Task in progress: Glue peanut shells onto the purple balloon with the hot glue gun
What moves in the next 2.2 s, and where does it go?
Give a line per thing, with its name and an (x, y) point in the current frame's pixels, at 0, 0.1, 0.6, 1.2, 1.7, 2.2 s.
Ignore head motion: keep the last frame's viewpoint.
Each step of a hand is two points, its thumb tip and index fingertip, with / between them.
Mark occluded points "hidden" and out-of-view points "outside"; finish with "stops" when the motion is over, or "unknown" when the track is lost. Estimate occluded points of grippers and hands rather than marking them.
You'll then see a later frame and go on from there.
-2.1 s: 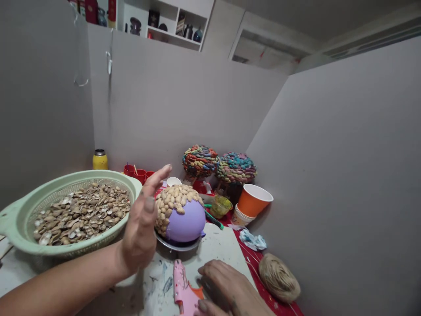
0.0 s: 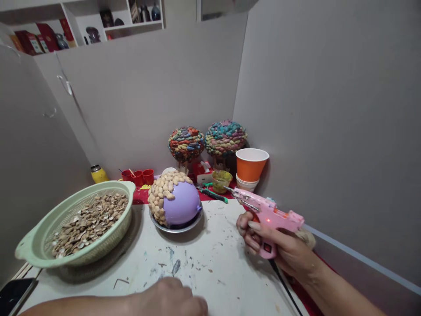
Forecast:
pink hot glue gun: (270, 219) (273, 219) (264, 220) (262, 226) (261, 228) (254, 231)
right hand: (252, 223)/(245, 227) (252, 223)/(245, 227) (246, 222)/(239, 227) (247, 229)/(239, 233) (244, 230)/(237, 234) (232, 235)/(234, 239)

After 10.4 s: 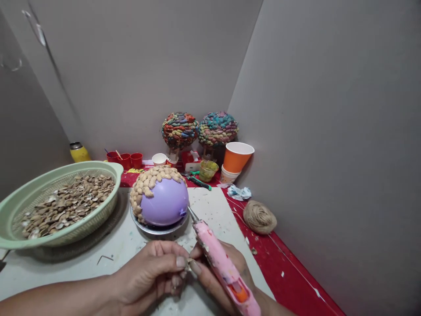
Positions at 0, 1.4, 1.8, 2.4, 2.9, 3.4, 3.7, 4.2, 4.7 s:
pink hot glue gun: (222, 266) (227, 238) (223, 248) (215, 265) (216, 251) (211, 250) (203, 261) (202, 269) (201, 270)
tan peanut shell: (188, 262) hidden (174, 260) (164, 250) (167, 245) (162, 235) (162, 238) stops
left hand: (189, 262)/(189, 265) (196, 305)/(202, 289) (181, 263)/(179, 259) (162, 247)/(166, 241) (163, 244)/(166, 237) (159, 237)/(161, 231) (160, 236)/(162, 233) (162, 240)/(163, 235) (163, 241)/(163, 235)
right hand: (193, 262)/(193, 259) (206, 243)/(200, 245) unknown

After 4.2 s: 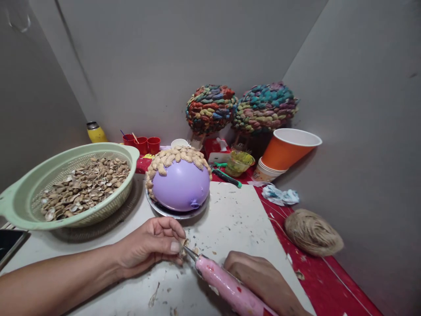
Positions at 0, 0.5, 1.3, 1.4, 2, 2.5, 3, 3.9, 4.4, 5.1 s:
tan peanut shell: (182, 248) (183, 249) (184, 248) (184, 248) (185, 248) (184, 246) (184, 243) (183, 238) stops
left hand: (182, 249)/(182, 239) (183, 250)/(182, 239) (183, 252)/(182, 241) (182, 251)/(181, 241) (183, 248)/(182, 239) (183, 249)/(182, 235) (183, 245)/(180, 233) (181, 242)/(178, 228) (181, 242)/(177, 225) (180, 240)/(176, 223)
right hand: (229, 286)/(228, 295) (222, 284)/(232, 298) (225, 282)/(233, 294) (225, 282)/(232, 293) (221, 285)/(238, 293) (219, 286)/(236, 293) (222, 284)/(239, 295) (219, 285)/(240, 297) (220, 286)/(242, 299) (221, 289)/(239, 303)

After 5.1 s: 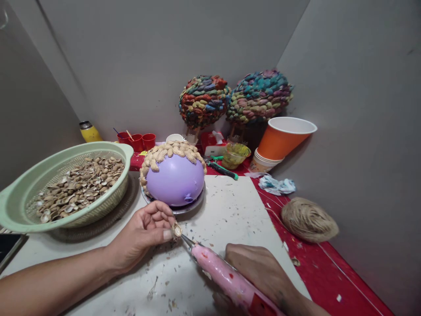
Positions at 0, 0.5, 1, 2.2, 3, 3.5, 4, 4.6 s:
pink hot glue gun: (229, 279) (230, 282) (229, 282) (228, 283) (229, 281) (229, 281) (233, 252) (236, 226)
tan peanut shell: (177, 230) (180, 240) (179, 238) (179, 231) (177, 229) (177, 230) (174, 311) (101, 188)
left hand: (174, 235)/(171, 218) (180, 244)/(176, 224) (180, 243)/(174, 223) (177, 235)/(171, 219) (176, 233)/(170, 217) (176, 232)/(165, 221) outside/(147, 276) (108, 195)/(93, 194)
right hand: (215, 280)/(234, 292) (215, 278)/(238, 295) (218, 279)/(238, 294) (217, 273)/(235, 293) (216, 272)/(240, 289) (211, 274)/(238, 287) unknown

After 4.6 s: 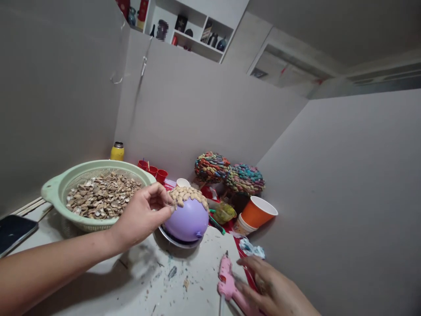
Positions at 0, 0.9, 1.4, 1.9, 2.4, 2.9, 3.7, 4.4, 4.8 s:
left hand: (175, 209)/(169, 206) (176, 210)/(179, 210) (176, 208)/(178, 209) (176, 208)/(178, 208) (178, 209)/(180, 208) (173, 214)/(177, 215) (175, 213)/(176, 214) (176, 211)/(178, 212) (171, 210)/(176, 201)
right hand: (239, 280)/(235, 265) (188, 194)/(182, 189) (188, 194)/(182, 188) (188, 195)/(182, 189) (188, 195)/(183, 189) (188, 196)/(183, 189) (187, 198)/(183, 190) (182, 205)/(184, 187) (182, 205)/(183, 187)

